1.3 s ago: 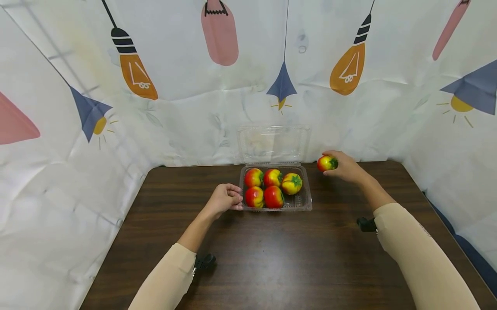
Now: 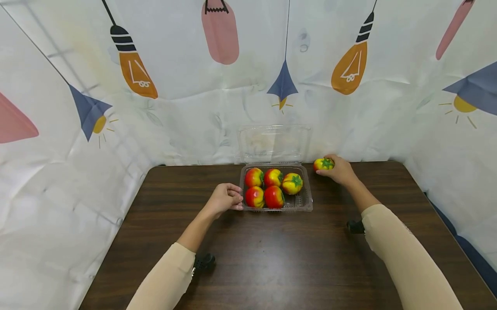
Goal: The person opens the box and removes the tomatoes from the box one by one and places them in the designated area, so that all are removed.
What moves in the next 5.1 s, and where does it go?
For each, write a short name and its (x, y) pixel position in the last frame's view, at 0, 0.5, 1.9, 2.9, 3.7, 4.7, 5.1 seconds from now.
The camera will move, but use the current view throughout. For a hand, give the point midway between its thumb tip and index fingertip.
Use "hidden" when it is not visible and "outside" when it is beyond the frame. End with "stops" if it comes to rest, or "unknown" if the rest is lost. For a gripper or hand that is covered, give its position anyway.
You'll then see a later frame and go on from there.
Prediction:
right hand: (316, 164) (316, 165) (317, 165) (318, 164) (323, 164) (317, 167) (304, 175)

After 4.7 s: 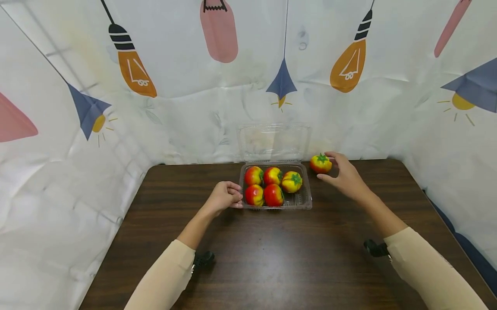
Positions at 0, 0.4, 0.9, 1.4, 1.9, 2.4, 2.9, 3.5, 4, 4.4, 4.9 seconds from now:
red and yellow tomato: (291, 182) (291, 182) (291, 182) (291, 182) (292, 182) (290, 183) (291, 182) (293, 179) (301, 177) (308, 177) (319, 175)
right hand: (316, 165) (303, 173) (289, 180) (282, 182) (280, 184) (280, 186) (281, 185) (283, 182) (289, 179) (298, 178) (311, 175)

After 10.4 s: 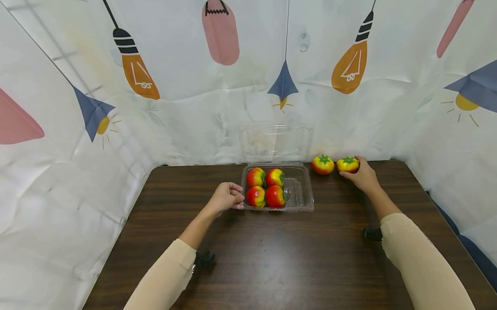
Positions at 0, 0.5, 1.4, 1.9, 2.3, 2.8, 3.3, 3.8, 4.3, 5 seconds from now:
right hand: (344, 164) (345, 164) (349, 164) (338, 165) (321, 171) (298, 179) (281, 189) (271, 194) (266, 195) (262, 195)

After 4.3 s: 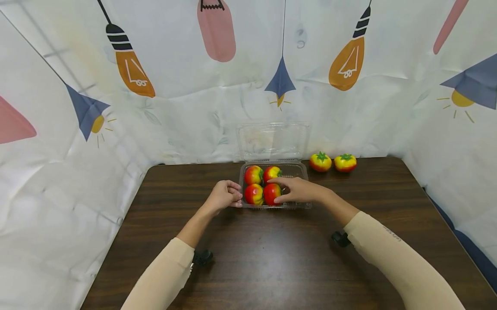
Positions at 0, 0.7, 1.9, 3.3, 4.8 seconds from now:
red and yellow tomato: (273, 194) (273, 194) (275, 193) (291, 182) (334, 173)
right hand: (263, 193) (260, 193) (262, 192) (281, 183) (326, 172)

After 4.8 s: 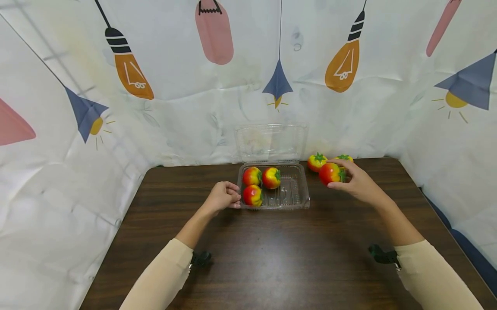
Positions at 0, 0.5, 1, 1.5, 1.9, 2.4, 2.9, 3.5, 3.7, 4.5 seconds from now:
red and yellow tomato: (332, 174) (348, 170) (361, 167) (368, 162) stops
right hand: (323, 173) (341, 169) (353, 167) (362, 160) (366, 159) stops

